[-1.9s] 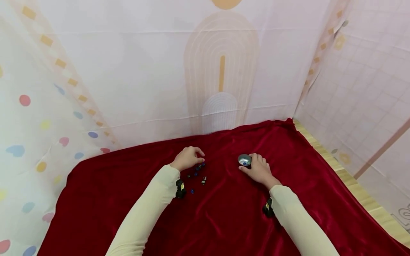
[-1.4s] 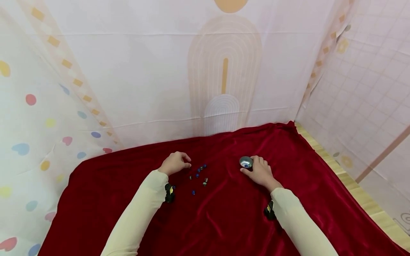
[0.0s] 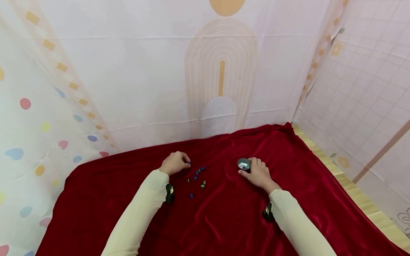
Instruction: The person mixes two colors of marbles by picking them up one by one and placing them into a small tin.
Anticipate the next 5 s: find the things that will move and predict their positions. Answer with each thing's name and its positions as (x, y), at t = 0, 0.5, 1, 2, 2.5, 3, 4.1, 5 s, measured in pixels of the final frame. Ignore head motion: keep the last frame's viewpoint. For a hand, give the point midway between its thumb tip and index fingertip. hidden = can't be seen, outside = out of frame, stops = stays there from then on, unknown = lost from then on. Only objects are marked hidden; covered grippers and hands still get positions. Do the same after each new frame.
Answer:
blue marble: (190, 166) (201, 160) (215, 161) (239, 161) (242, 165) hidden hidden hidden
left hand: (181, 164) (192, 162) (206, 162) (230, 162) (231, 165) (215, 164) (181, 175) (180, 180)

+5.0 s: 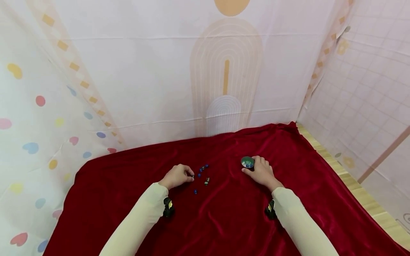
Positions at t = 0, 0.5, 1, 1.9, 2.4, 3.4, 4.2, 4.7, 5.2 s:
green marble: (193, 177) (197, 170) (212, 164) (240, 159) (245, 161) hidden hidden hidden hidden
left hand: (185, 177) (189, 170) (204, 165) (230, 160) (235, 161) (209, 161) (189, 174) (191, 176) (188, 174)

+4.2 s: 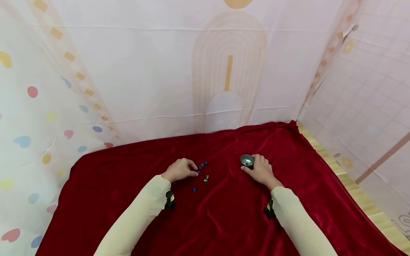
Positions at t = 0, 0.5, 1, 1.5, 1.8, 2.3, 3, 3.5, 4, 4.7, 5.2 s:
blue marble: (199, 173) (198, 173) (196, 171) (198, 165) (202, 163) (216, 161) (235, 156) (241, 156) (246, 160) hidden hidden
left hand: (188, 172) (190, 173) (187, 171) (190, 166) (193, 164) (207, 163) (225, 157) (232, 157) (237, 160) (215, 157) (198, 158)

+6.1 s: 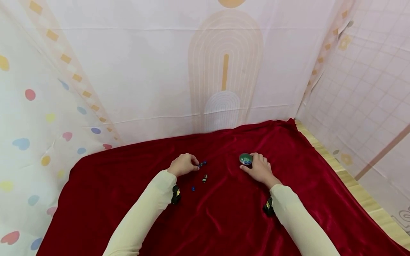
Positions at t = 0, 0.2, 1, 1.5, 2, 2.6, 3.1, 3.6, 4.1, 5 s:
blue marble: (199, 166) (198, 167) (198, 159) (213, 156) (233, 155) (242, 157) hidden hidden hidden hidden
left hand: (190, 167) (190, 167) (189, 161) (204, 158) (223, 156) (233, 158) (216, 155) (199, 158) (195, 163) (192, 164)

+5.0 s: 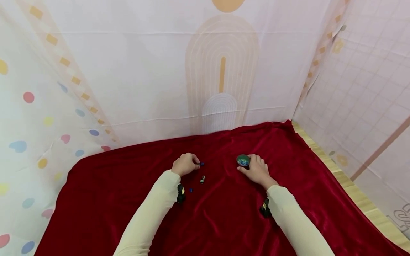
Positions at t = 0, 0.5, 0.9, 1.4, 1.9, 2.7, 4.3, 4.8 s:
green marble: (199, 165) (205, 157) (215, 154) (227, 154) (238, 157) (244, 159) hidden hidden
left hand: (190, 165) (196, 159) (206, 156) (219, 155) (229, 156) (234, 159) (194, 165) (194, 164)

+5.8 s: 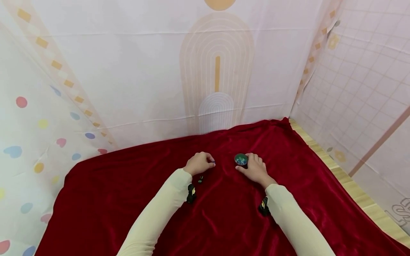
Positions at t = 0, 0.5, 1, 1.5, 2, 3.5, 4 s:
blue marble: (214, 163) (226, 161) (234, 157) (241, 156) hidden hidden hidden
left hand: (205, 163) (217, 162) (225, 157) (230, 156) (221, 157) (185, 169) (182, 180)

